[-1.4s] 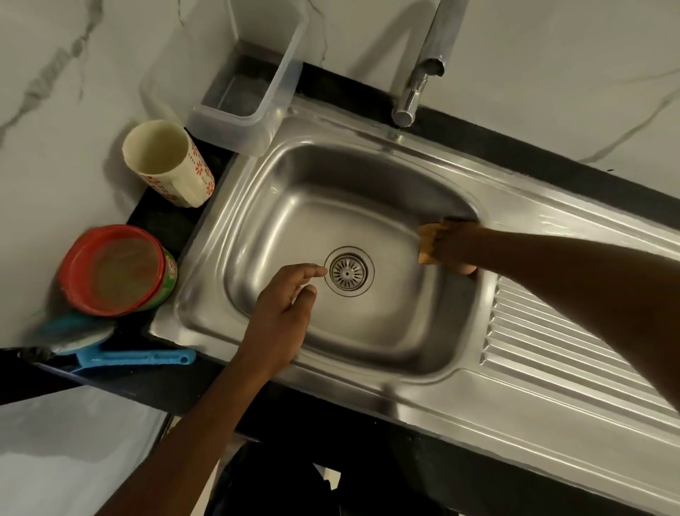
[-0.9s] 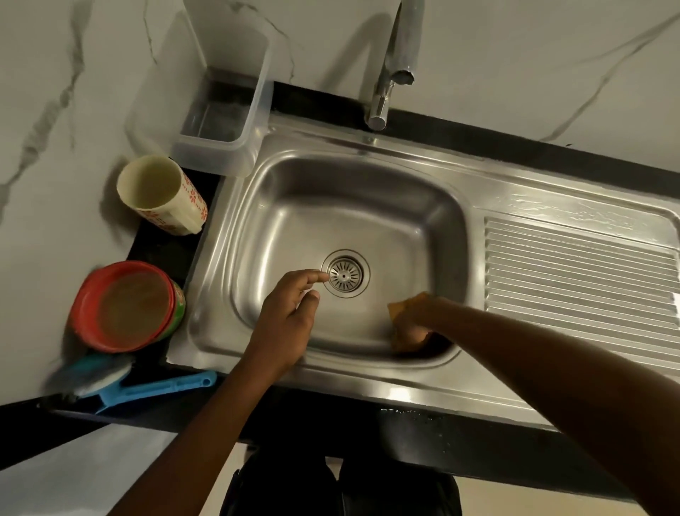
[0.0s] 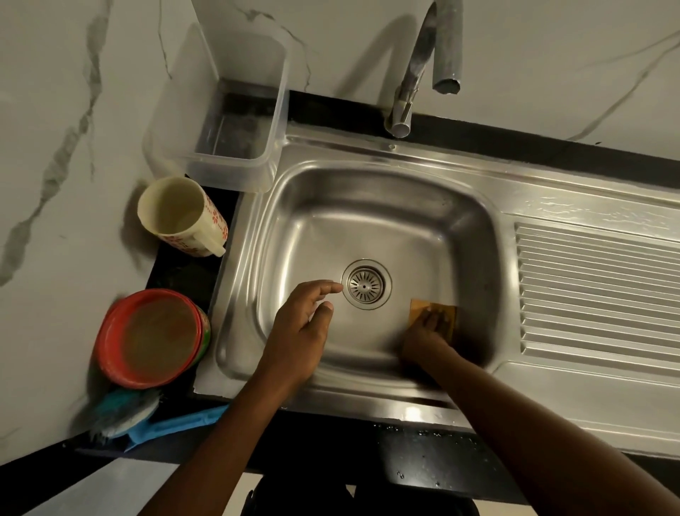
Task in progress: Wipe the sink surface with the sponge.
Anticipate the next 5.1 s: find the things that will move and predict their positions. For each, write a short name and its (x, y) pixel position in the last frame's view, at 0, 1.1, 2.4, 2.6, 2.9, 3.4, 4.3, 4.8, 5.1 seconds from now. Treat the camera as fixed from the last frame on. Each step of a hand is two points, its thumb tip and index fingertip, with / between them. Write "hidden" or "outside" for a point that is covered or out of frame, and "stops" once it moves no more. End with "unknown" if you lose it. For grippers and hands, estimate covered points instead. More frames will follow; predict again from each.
orange sponge cloth: (432, 317) (448, 178) (433, 191) (444, 212) (376, 232) (333, 317) (359, 229) (387, 241) (428, 278)
left hand: (324, 305)/(341, 286) (336, 291)/(355, 273) (317, 293)/(333, 275) (311, 292)/(326, 273) (302, 291)/(317, 271) (307, 289)/(321, 269) (321, 294)/(335, 274) (322, 296)/(338, 277) (331, 294)/(347, 274)
right hand: (402, 339)/(435, 312) (445, 194)/(474, 162) (432, 219)/(452, 177) (432, 220)/(445, 208) (357, 230)/(373, 211) (328, 349)/(305, 339) (363, 235)/(352, 228) (401, 264)/(382, 239) (429, 295)/(429, 285)

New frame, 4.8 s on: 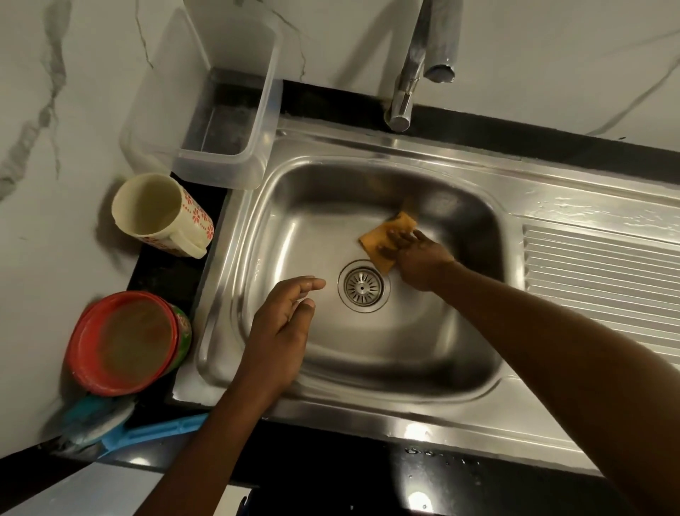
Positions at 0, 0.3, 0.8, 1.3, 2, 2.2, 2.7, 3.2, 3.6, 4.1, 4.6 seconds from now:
orange sponge cloth: (387, 241) (429, 281) (376, 355) (330, 290) (274, 210) (253, 136) (200, 94) (222, 126) (230, 121) stops
blue dish brush: (123, 436) (123, 436) (123, 436) (123, 436) (123, 436) (123, 436) (123, 436) (123, 436) (123, 436) (123, 436) (117, 448)
left hand: (308, 302)/(325, 282) (315, 302)/(333, 280) (303, 309)/(322, 288) (305, 304)/(283, 240) (217, 190)/(220, 186) (170, 169)/(160, 138) (109, 192)/(116, 167) (90, 230)/(91, 201) (82, 309)/(84, 287) outside outside
right hand: (400, 266)/(382, 240) (429, 300)/(430, 289) (385, 365)/(393, 364) (356, 275)/(338, 273) (282, 192)/(268, 147) (257, 108)/(246, 71) (182, 60)/(167, 48) (196, 71)/(213, 77) (173, 200)/(148, 195) (148, 512)/(138, 486) (172, 447)/(168, 418)

